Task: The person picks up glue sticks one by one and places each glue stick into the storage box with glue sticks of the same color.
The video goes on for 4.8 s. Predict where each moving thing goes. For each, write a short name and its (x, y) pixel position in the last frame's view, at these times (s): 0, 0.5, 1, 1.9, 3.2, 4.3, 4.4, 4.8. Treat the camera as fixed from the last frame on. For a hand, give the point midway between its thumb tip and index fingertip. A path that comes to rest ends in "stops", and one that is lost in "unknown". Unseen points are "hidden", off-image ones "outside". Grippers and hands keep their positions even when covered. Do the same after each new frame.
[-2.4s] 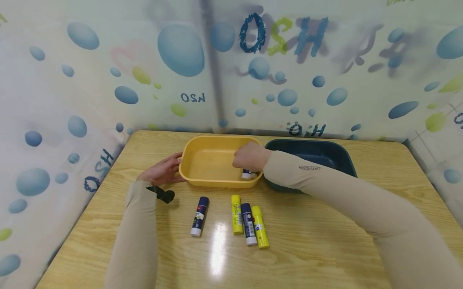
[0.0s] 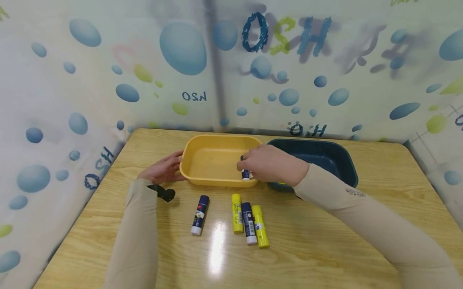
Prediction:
yellow glue stick: (260, 226) (260, 226) (260, 226) (263, 223) (267, 222) (270, 221) (271, 221) (275, 218)
right hand: (243, 174) (252, 193) (257, 215) (256, 231) (259, 226) (261, 226) (262, 225) (267, 222)

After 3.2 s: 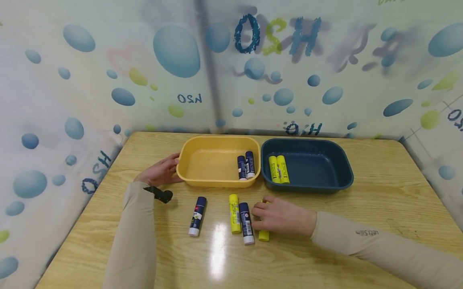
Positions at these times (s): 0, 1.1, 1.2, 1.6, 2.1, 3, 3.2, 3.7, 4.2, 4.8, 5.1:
yellow glue stick: (264, 222) (266, 221) (267, 220) (271, 218) (278, 210) (299, 185) (301, 180) (302, 170) (303, 168) (297, 170) (292, 170)
right hand: (256, 226) (258, 226) (259, 225) (264, 221) (273, 216) (294, 194) (296, 187) (298, 175) (298, 173) (290, 177) (287, 178)

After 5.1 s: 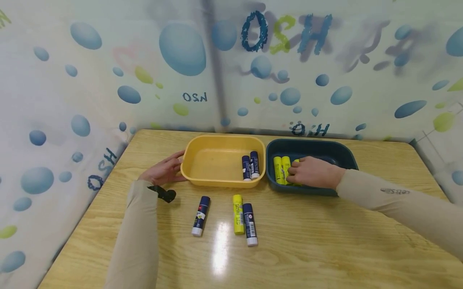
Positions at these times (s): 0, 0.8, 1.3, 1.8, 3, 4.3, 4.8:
right hand: (292, 179) (289, 180) (288, 172) (285, 177) (259, 220) (244, 229) (247, 229)

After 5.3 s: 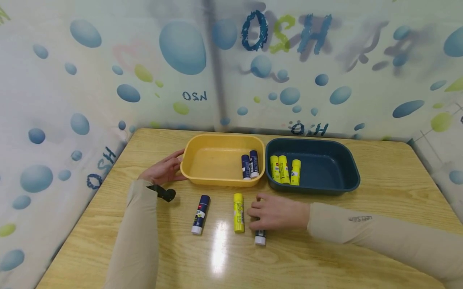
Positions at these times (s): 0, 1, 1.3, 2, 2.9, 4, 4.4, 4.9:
dark blue glue stick: (260, 224) (264, 217) (264, 214) (261, 205) (254, 181) (247, 164) (240, 161) (238, 167)
right hand: (253, 226) (259, 219) (258, 218) (256, 207) (250, 181) (240, 161) (232, 159) (231, 165)

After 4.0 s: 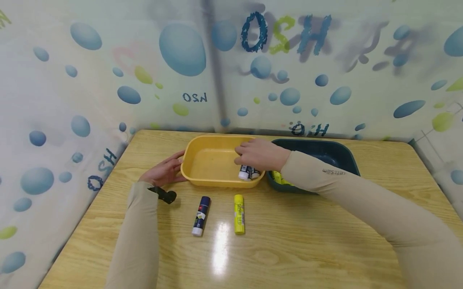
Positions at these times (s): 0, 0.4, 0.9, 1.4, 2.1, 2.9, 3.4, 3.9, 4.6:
dark blue glue stick: (247, 165) (240, 162) (239, 168) stops
yellow glue stick: (239, 214) (239, 214) (239, 214) (239, 214) (239, 214) (239, 214) (239, 214) (237, 215) (250, 212)
right hand: (240, 162) (232, 160) (232, 166) (230, 170) (228, 171) (233, 205) (239, 209) (234, 213) (235, 207)

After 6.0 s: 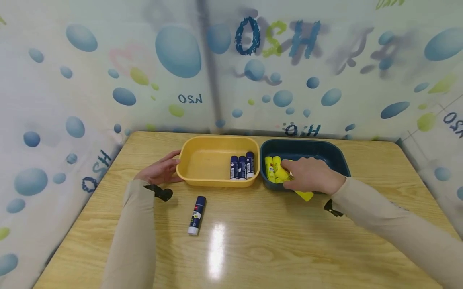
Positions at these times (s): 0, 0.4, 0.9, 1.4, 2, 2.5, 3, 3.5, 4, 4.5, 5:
yellow glue stick: (296, 184) (305, 170) (303, 167) (299, 171) (295, 173) stops
right hand: (281, 180) (296, 168) (296, 165) (294, 170) (290, 160) (272, 172) (256, 197) (240, 221) (217, 236) (202, 236) (192, 224)

